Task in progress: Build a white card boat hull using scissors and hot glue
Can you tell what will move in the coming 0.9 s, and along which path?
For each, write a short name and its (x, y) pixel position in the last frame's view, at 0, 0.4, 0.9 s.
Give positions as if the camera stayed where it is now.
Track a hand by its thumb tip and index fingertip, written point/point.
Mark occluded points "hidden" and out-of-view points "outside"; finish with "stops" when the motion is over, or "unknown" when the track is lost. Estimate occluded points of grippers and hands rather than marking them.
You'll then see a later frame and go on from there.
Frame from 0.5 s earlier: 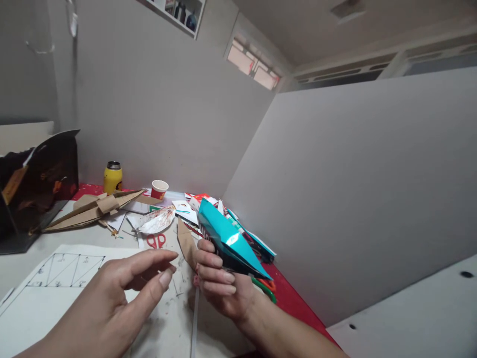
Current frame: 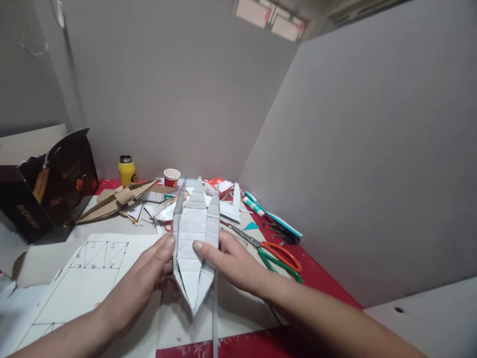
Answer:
teal and white card boat hull with FASHION print: (195, 244) (182, 268) (167, 255)
right hand: (193, 246)/(186, 249) (186, 268)/(183, 276) (241, 235)/(244, 248)

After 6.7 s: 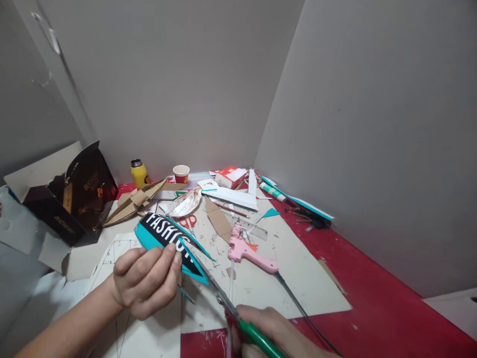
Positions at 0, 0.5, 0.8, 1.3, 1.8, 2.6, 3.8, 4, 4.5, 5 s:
teal and white card boat hull with FASHION print: (168, 240) (171, 240) (171, 240) (170, 239) (170, 241) (173, 241) (175, 279) (178, 286) (173, 289) (170, 292)
large scissors with green and orange handles: hidden (238, 319) (237, 319) (236, 318) (236, 318) (236, 320) (285, 277) (273, 285) (280, 278) (288, 270)
left hand: (174, 261)/(177, 265) (172, 264)/(181, 267) (173, 265)/(181, 266) (174, 261)/(179, 266) (175, 267)/(181, 267) (175, 267)/(182, 268) (181, 249)/(172, 245) (187, 253)/(178, 249) (184, 255)/(177, 253) (178, 270)/(185, 273)

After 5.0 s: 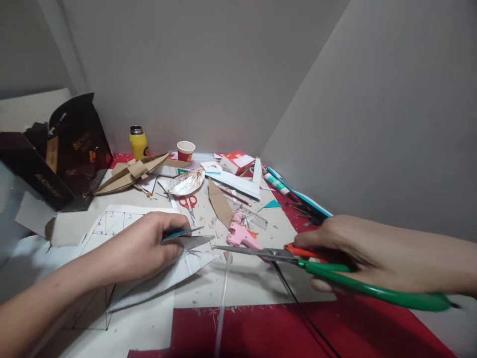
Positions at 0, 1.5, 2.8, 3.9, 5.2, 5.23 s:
teal and white card boat hull with FASHION print: (168, 271) (177, 251) (171, 259) (171, 273) (171, 261) (171, 260)
large scissors with green and orange handles: (300, 261) (228, 205) (228, 205) (228, 205) (223, 203) (223, 202)
left hand: (177, 249)/(185, 253) (181, 224)/(185, 223) (184, 231)/(189, 215) (195, 241)/(196, 221) (186, 210)/(179, 217) (186, 210)/(180, 217)
right hand: (296, 261)/(322, 273) (201, 230)/(199, 214) (194, 232)/(191, 237) (241, 225)/(237, 228) (244, 209)/(238, 205) (245, 208)/(238, 205)

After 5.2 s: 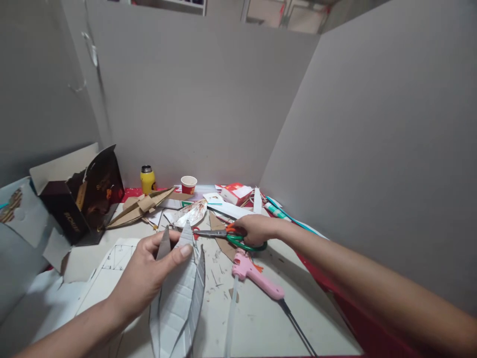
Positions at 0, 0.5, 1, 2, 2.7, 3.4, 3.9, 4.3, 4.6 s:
teal and white card boat hull with FASHION print: (178, 291) (174, 285) (186, 276) (200, 238) (192, 236) (153, 214) (152, 217) (158, 218) (160, 220)
large scissors with green and orange handles: (227, 235) (244, 221) (275, 203) (275, 263) (273, 289) hidden hidden (252, 341) (254, 345)
left hand: (191, 244)/(186, 250) (181, 249)/(180, 253) (184, 272)/(200, 266) (195, 287)/(224, 266) (214, 273)/(221, 265) (181, 250)/(179, 237) (180, 249)/(179, 239) (185, 250)/(184, 241) (187, 250)/(186, 239)
right hand: (249, 241)/(242, 237) (258, 227)/(253, 222) (253, 223)/(259, 229) (227, 280)/(245, 276) (220, 289)/(234, 292) unknown

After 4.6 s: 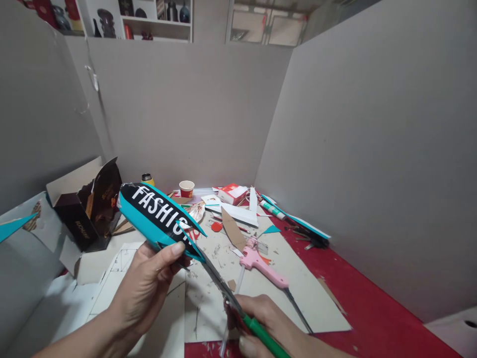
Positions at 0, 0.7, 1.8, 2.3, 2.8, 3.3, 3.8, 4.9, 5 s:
teal and white card boat hull with FASHION print: (160, 219) (163, 222) (163, 222) (170, 229) stops
left hand: (184, 241)/(183, 234) (186, 243)/(183, 238) (186, 244)/(186, 241) (192, 250)/(194, 248) (193, 250)/(193, 249) (192, 249)/(192, 250) (197, 253)/(196, 252) stops
right hand: (238, 342)/(235, 342) (238, 340)/(250, 341) (234, 346)/(247, 345) (231, 332)/(234, 342) (230, 329)/(233, 343) (231, 332)/(239, 345) (232, 328)/(233, 343) (236, 334)/(241, 343) (236, 332)/(242, 344)

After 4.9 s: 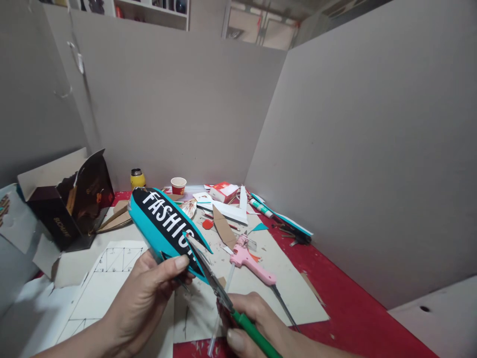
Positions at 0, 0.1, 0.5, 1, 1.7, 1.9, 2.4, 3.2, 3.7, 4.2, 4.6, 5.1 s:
teal and white card boat hull with FASHION print: (166, 228) (165, 227) (163, 224) (164, 225) (168, 230) (167, 231) (166, 228) (153, 218) (164, 223) (159, 224) (165, 226) (190, 235)
large scissors with green and orange handles: (230, 307) (229, 307) (232, 308) (232, 306) (232, 306) (232, 307) (240, 311) (248, 320) (251, 317) (254, 314) (274, 247) (266, 215)
left hand: (189, 254)/(191, 250) (189, 254)/(189, 253) (188, 254)/(188, 252) (188, 254)/(187, 254) (194, 261)/(197, 252) (193, 263)/(199, 257) (187, 257)/(190, 246) (177, 242)/(175, 240) (179, 244)/(184, 242) (167, 234)/(170, 234) (181, 245)/(188, 235) (216, 289)/(222, 289)
right hand: (228, 335)/(231, 342) (228, 333)/(233, 343) (234, 340)/(237, 347) (234, 335)/(242, 342) (229, 329)/(233, 342) (228, 334)/(234, 344) (246, 346)/(242, 343) (250, 353)/(245, 345) unknown

